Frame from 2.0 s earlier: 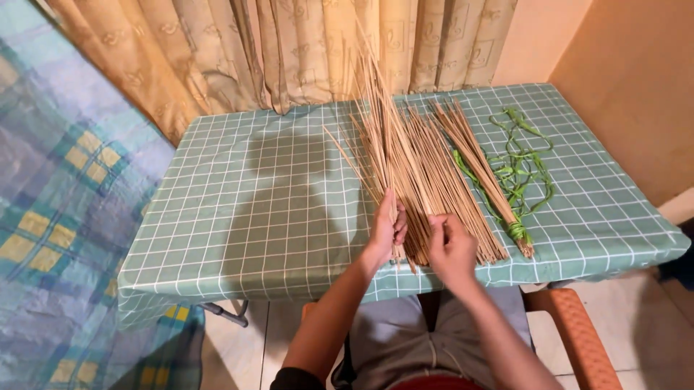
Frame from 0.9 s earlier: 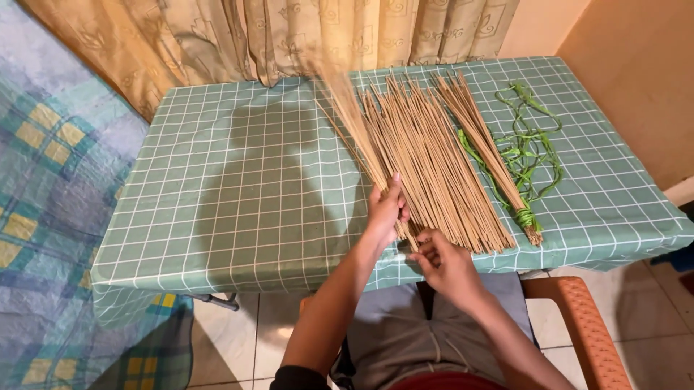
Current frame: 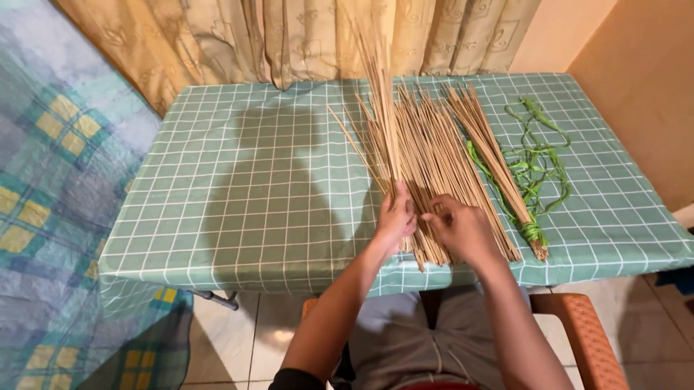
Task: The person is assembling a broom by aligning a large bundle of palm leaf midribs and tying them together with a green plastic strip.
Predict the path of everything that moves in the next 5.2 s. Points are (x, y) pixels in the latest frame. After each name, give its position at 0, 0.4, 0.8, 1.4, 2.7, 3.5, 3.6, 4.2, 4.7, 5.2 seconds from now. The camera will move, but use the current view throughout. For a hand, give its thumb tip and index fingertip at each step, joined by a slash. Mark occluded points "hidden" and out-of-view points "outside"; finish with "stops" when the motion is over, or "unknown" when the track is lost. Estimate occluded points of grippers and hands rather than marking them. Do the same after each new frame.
bundle of palm leaf midribs: (389, 141) (390, 137) (391, 136) (384, 154) (387, 144) (394, 136) (393, 139) (384, 159) (394, 148) (388, 153)
left hand: (395, 179)/(408, 198) (391, 184)/(406, 198) (391, 183)/(409, 197) (413, 192)/(409, 196) (398, 183)/(404, 202) (396, 181)/(409, 200) (402, 181)/(410, 200) (408, 189)/(403, 202) (412, 184)/(409, 195) (414, 190)/(404, 204)
right hand: (424, 221)/(428, 210) (442, 219)/(444, 197) (439, 213)/(448, 193) (425, 252)/(437, 248) (442, 231)/(448, 210) (443, 218)/(443, 210) (417, 229)/(419, 213) (405, 261)/(409, 231) (410, 234)/(422, 226) (448, 229)/(450, 210)

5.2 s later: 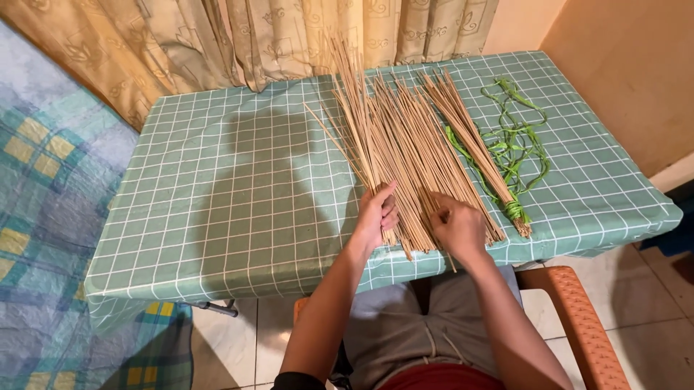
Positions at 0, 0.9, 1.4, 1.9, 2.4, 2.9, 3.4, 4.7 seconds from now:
left hand: (393, 181)/(384, 196) (395, 187)/(385, 201) (391, 180)/(387, 196) (395, 182)/(393, 197) (366, 173)/(381, 191) (384, 176)/(387, 194) (394, 180)/(387, 197) (398, 192)/(394, 191)
right hand: (432, 217)/(432, 197) (444, 214)/(442, 193) (446, 206)/(446, 184) (390, 230)/(390, 219) (402, 255)/(404, 237) (387, 251)/(402, 238) (453, 219)/(463, 211) (395, 231)/(394, 216)

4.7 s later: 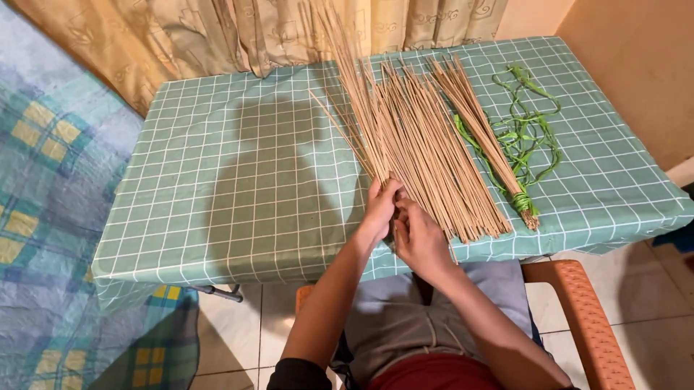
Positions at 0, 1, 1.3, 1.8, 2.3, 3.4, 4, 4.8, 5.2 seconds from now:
left hand: (401, 182)/(398, 182) (397, 170)/(390, 181) (394, 167)/(393, 175) (383, 161)/(393, 176) (371, 166)/(398, 189) (369, 167)/(388, 183) (372, 167)/(390, 184) (410, 181)/(388, 184) (410, 176)/(405, 186)
right hand: (398, 222)/(397, 206) (395, 233)/(410, 231) (397, 240)/(409, 232) (393, 232)/(409, 224) (390, 239)/(406, 238) (450, 212)/(447, 193) (466, 199)/(459, 181) (406, 219)/(413, 196) (398, 223)/(399, 206)

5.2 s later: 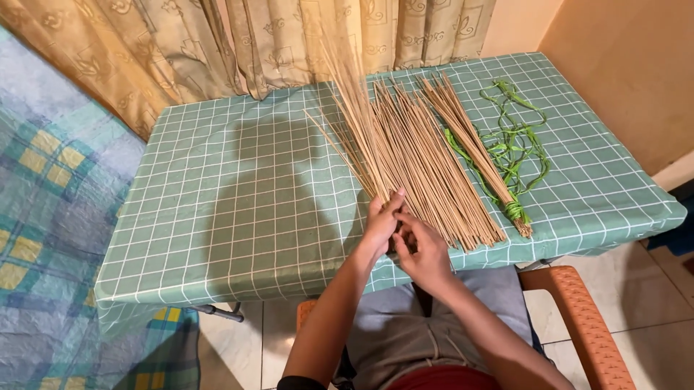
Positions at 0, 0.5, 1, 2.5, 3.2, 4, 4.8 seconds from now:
left hand: (405, 188)/(401, 198) (394, 184)/(386, 203) (390, 180)/(392, 198) (363, 183)/(388, 197) (365, 183)/(390, 197) (403, 188)/(390, 197) (397, 181)/(398, 200)
right hand: (396, 235)/(395, 218) (405, 272)/(414, 255) (392, 256)/(403, 242) (446, 213)/(442, 193) (440, 222)/(429, 217) (399, 233)/(401, 231) (397, 252)/(418, 245)

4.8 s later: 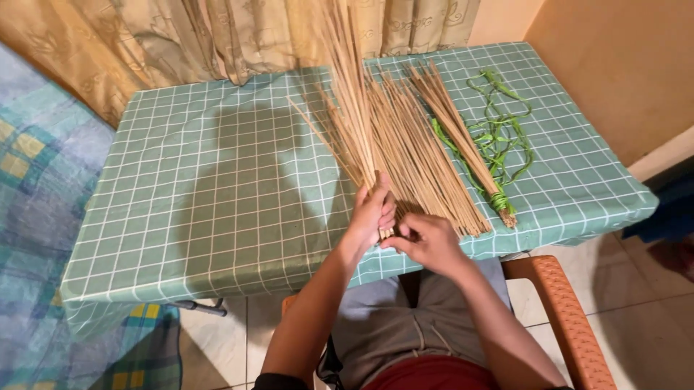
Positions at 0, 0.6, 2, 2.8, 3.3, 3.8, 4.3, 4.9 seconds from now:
bundle of palm leaf midribs: (359, 130) (325, 110) (288, 180) (287, 189) (280, 201) (263, 203) (253, 190) (256, 182)
green plastic strip: (499, 121) (499, 121) (497, 135) (466, 76) (389, 185) (380, 196) (381, 197) (419, 223)
left hand: (385, 171)/(386, 190) (383, 174)/(379, 203) (374, 182)/(385, 188) (372, 180)/(387, 185) (361, 173)/(379, 177) (348, 167)/(369, 171) (365, 178)/(380, 186) (408, 210)/(414, 218)
right hand: (385, 243)/(406, 236) (375, 237)/(395, 215) (490, 171)/(499, 162) (458, 81)/(460, 81) (396, 192)/(388, 201) (402, 212)/(391, 206) (398, 233)/(395, 237) (432, 174)/(433, 174)

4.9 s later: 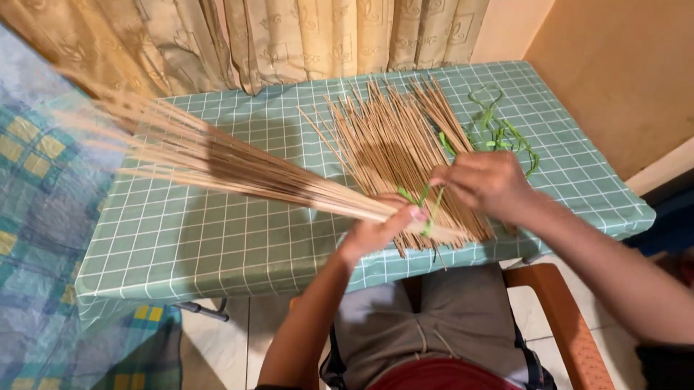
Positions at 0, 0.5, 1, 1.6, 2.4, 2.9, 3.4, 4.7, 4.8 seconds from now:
bundle of palm leaf midribs: (276, 182) (290, 194) (313, 198) (304, 204) (263, 189) (256, 199) (279, 189) (266, 182) (262, 189)
green plastic strip: (429, 222) (429, 226) (423, 229) (413, 204) (400, 208) (387, 194) (397, 212) (407, 211) (408, 212)
left hand: (417, 211)/(423, 219) (413, 211)/(421, 216) (403, 209)/(414, 217) (384, 186)/(402, 196) (392, 194)/(397, 207) (372, 183)/(385, 189) (379, 186)/(390, 196) (403, 210)/(402, 200) (406, 214)/(405, 205)
right hand: (441, 178)/(442, 178) (444, 186)/(439, 188) (441, 179)/(424, 169) (427, 205)/(435, 212) (417, 214)/(419, 216) (410, 239)/(412, 241) (404, 234)/(395, 232) (421, 166)/(436, 156) (418, 169)/(430, 157)

